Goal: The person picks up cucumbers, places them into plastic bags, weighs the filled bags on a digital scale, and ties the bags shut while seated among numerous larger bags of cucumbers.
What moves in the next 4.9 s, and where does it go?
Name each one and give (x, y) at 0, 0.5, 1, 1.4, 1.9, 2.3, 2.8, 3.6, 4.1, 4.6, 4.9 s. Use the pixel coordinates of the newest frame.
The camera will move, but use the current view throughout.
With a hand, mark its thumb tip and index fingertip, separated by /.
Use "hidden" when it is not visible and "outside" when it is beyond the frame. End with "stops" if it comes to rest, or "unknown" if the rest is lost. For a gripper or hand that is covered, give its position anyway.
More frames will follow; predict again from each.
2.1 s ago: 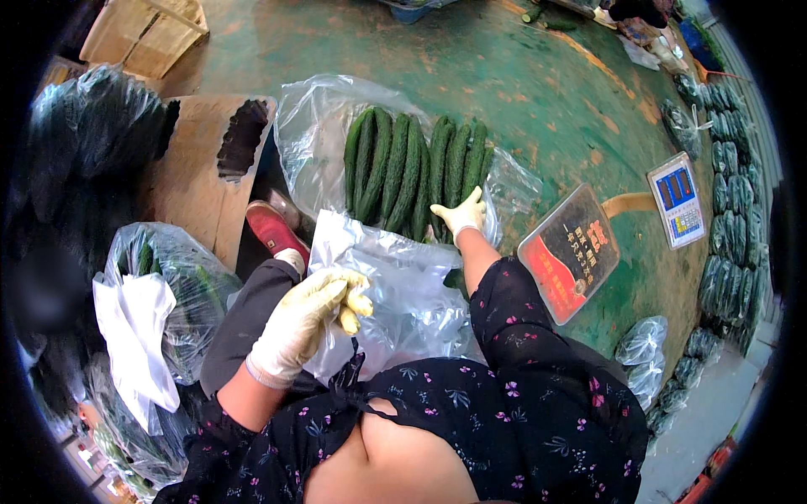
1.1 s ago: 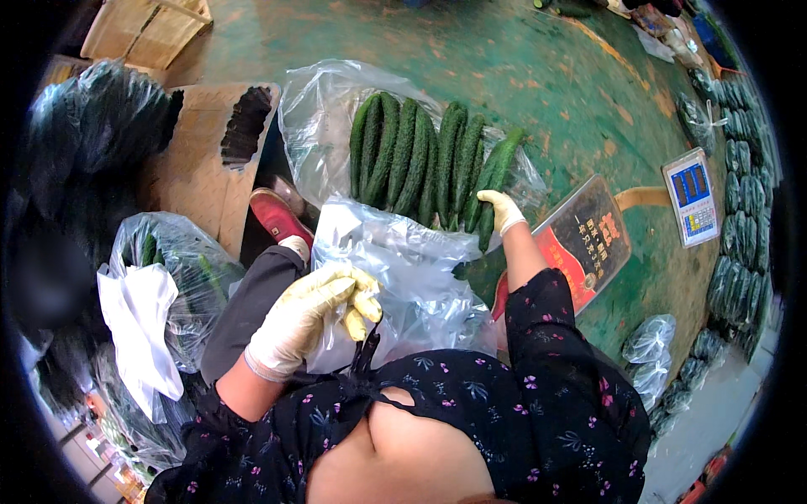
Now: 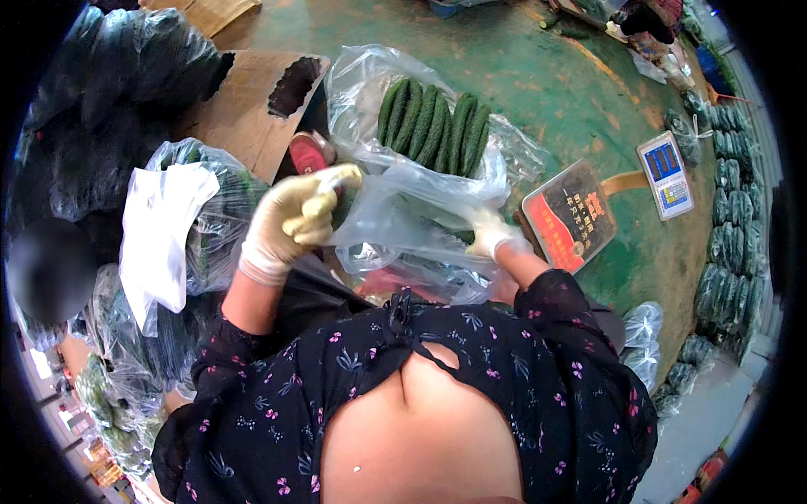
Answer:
clear plastic bag with handles: (410, 220) (432, 173) (433, 156) (433, 161) (433, 173) (408, 236) (413, 210) (426, 138) (430, 173) (421, 182) (439, 165)
pair of green cucumbers: (477, 136) (477, 136) (475, 125) (473, 143) (518, 94) (471, 168) (418, 213) (418, 213) (418, 213) (418, 213) hidden
pair of green cucumbers: (460, 130) (460, 130) (460, 130) (460, 130) (460, 130) (460, 130) (460, 130) (463, 131) (537, 67) (440, 201) (437, 188)
left hand: (311, 175)/(350, 167) (365, 171)/(403, 160) (362, 168)/(401, 156) (368, 175)/(404, 163) (383, 172)/(411, 155) (364, 146)/(406, 135) (309, 161)/(355, 150) (344, 149)/(385, 146) (354, 145)/(387, 133) (320, 132)/(371, 134) (352, 155)/(395, 158)
right hand: (467, 249)/(464, 220) (471, 155)/(480, 164) (468, 165)/(472, 162) (460, 192)/(470, 188) (505, 134)/(514, 123) (443, 216)/(441, 179) (472, 245)/(451, 217) (446, 150)/(463, 149) (537, 93)/(522, 57) (467, 238)/(472, 205) (467, 142)/(461, 137)

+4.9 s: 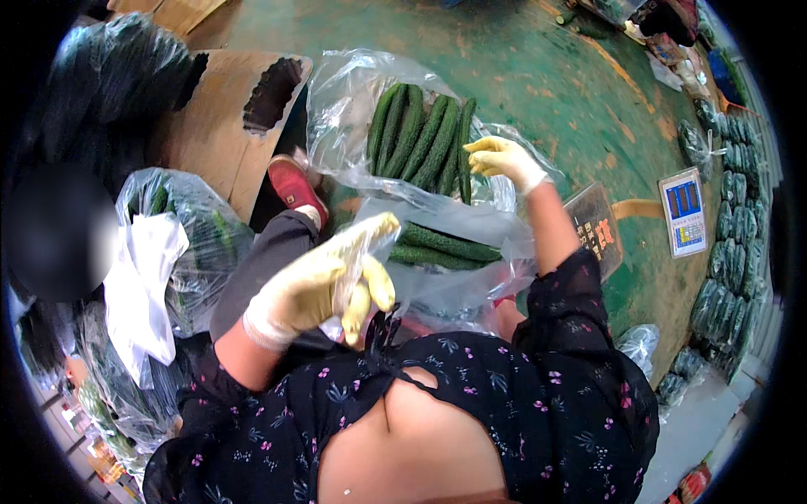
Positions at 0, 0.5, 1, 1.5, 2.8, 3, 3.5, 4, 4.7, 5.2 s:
clear plastic bag with handles: (444, 252) (425, 245) (417, 248) (443, 254) (439, 253) (445, 263) (438, 254) (445, 232) (600, 265) (598, 273)
thin curved cucumber: (465, 145) (465, 141) (441, 130) (604, 151) (534, 240) (576, 228) (519, 295) (439, 293) hidden hidden
long green cucumber: (440, 142) (440, 142) (447, 134) (625, 172) (433, 271) (432, 295) (432, 295) hidden hidden hidden
left hand: (328, 258)/(388, 223) (319, 260)/(378, 224) (332, 261)/(387, 224) (340, 218)/(389, 200) (313, 205)/(371, 196) (317, 209)/(378, 202) (314, 207)/(369, 197) (311, 212)/(378, 213) (644, 219)/(636, 235) (641, 231)/(636, 240)
right hand: (474, 167)/(467, 157) (458, 174)/(464, 161) (431, 158)/(446, 149) (601, 150)/(590, 116) (499, 259)/(493, 229) (548, 247)/(550, 219) (490, 280)/(478, 245) (542, 246)/(544, 235) (656, 298)/(660, 297) (587, 272)/(586, 262)

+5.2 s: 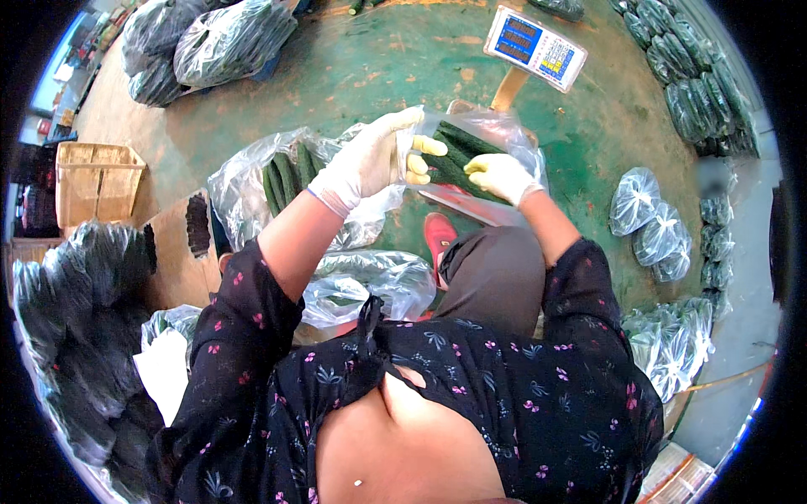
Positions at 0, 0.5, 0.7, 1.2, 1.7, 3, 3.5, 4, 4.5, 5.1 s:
pair of green cucumbers: hidden hidden hidden hidden hidden (310, 177) (321, 181) (327, 179) (300, 178) (324, 163)
left hand: (413, 111)/(434, 119) (388, 103)/(417, 113) (395, 94)/(427, 103) (417, 98)/(438, 111) (402, 49)/(420, 52) (213, 235)/(225, 220) (179, 266)/(205, 243) (181, 266)/(211, 245) (226, 233)/(238, 221) (316, 210)/(308, 145)
right hand: (478, 178)/(476, 171) (486, 156)/(477, 138) (465, 184)/(459, 164) (482, 213)/(472, 197) (568, 172)/(577, 161) (322, 201)/(319, 194) (328, 203)/(351, 177) (337, 212)/(351, 173) (312, 216)/(312, 180) (333, 241)/(327, 181)

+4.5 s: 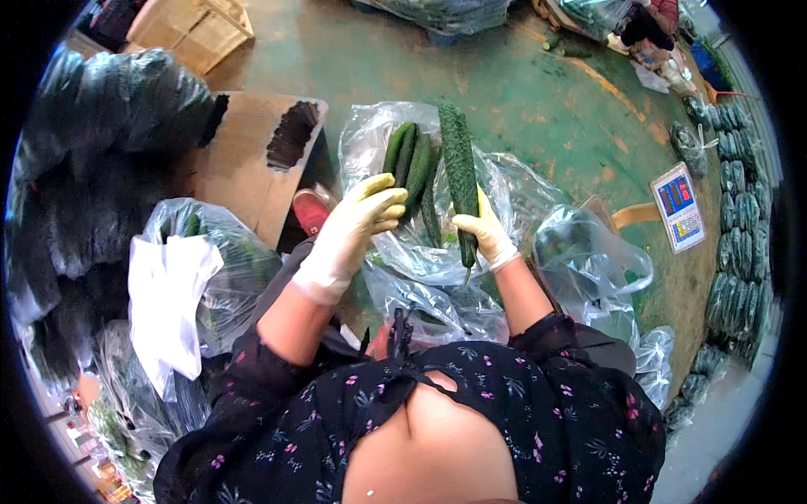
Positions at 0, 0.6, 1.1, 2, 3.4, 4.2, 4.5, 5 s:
clear plastic bag with handles: (586, 265) (586, 265) (590, 271) (574, 273) (589, 268) (589, 274) (591, 281) (572, 263)
pair of green cucumbers: (460, 176) (596, 250) (699, 390) (620, 286) (614, 280) (598, 265) (608, 274) (634, 303)
left hand: (390, 191)/(392, 179) (588, 284)/(592, 209) (607, 291)/(602, 250) (622, 249)/(616, 245) (625, 240)/(621, 238) (621, 243)/(613, 249) (633, 236)/(630, 246) (618, 247)/(618, 250)
right hand: (455, 222)/(464, 183) (545, 300)/(560, 238) (668, 373)/(697, 333) (592, 294)/(620, 270) (606, 310)/(609, 296) (589, 279)/(590, 262) (595, 298)/(603, 275) (623, 338)/(628, 329)

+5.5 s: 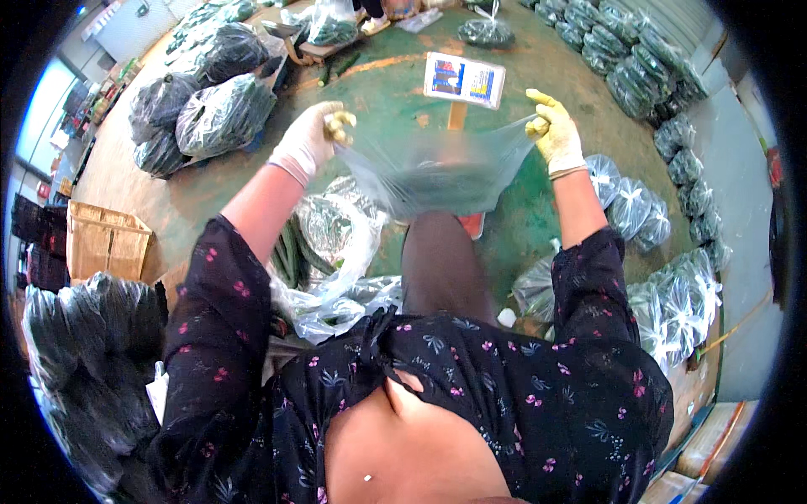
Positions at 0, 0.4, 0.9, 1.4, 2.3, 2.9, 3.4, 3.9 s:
clear plastic bag with handles: (435, 170) (452, 131) (386, 349) (347, 369) (327, 324) (397, 350) (409, 348) (415, 275)
left hand: (339, 106)/(345, 108) outside (77, 105)/(136, 62) (342, 301)/(281, 181) (493, 317)/(496, 278) (462, 272)/(484, 282) (446, 259)/(427, 244) (350, 331)/(336, 328)
right hand: (540, 105)/(534, 91) (657, 20)/outside (683, 34)/outside (385, 219)/(358, 199) (402, 365)/(332, 319) (540, 311)/(469, 194) (432, 126)/(399, 80) (485, 193)/(480, 184)

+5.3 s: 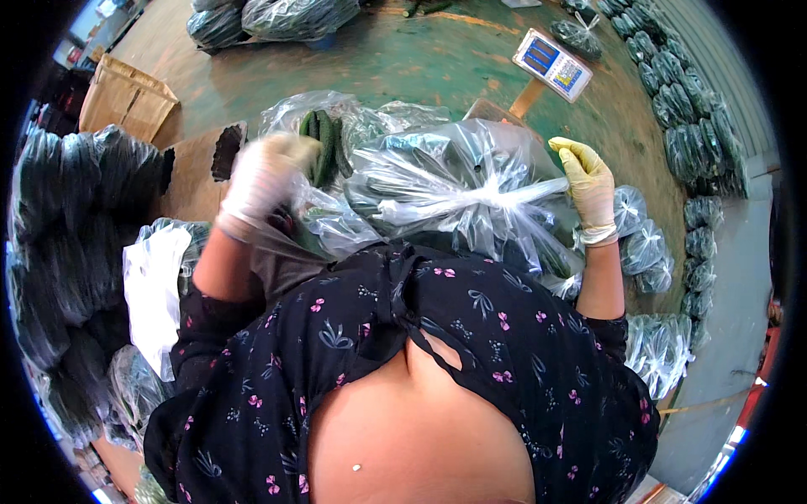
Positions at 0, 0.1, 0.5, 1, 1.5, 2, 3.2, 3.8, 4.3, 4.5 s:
clear plastic bag with handles: (467, 195) (464, 196) (471, 196) (493, 197) (497, 218) (491, 212) (481, 216) (489, 223) (474, 233) (497, 220)
left hand: (311, 151)/(303, 160) (249, 125)/(249, 134) (415, 227)/(383, 216) (447, 116)/(431, 152) (476, 103)/(497, 141) (478, 145)/(507, 123) (461, 156)/(478, 178) (536, 175)/(534, 194) (518, 182)/(519, 177) (466, 218)/(460, 211)
right hand: (564, 154)/(558, 143) (565, 150)/(558, 140) (564, 150)/(556, 138) (573, 167)/(567, 159) (590, 223)/(582, 174) (620, 177)/(612, 120) (549, 178)/(530, 185) (529, 210)/(538, 189) (519, 139)/(492, 131) (520, 157)/(515, 147)

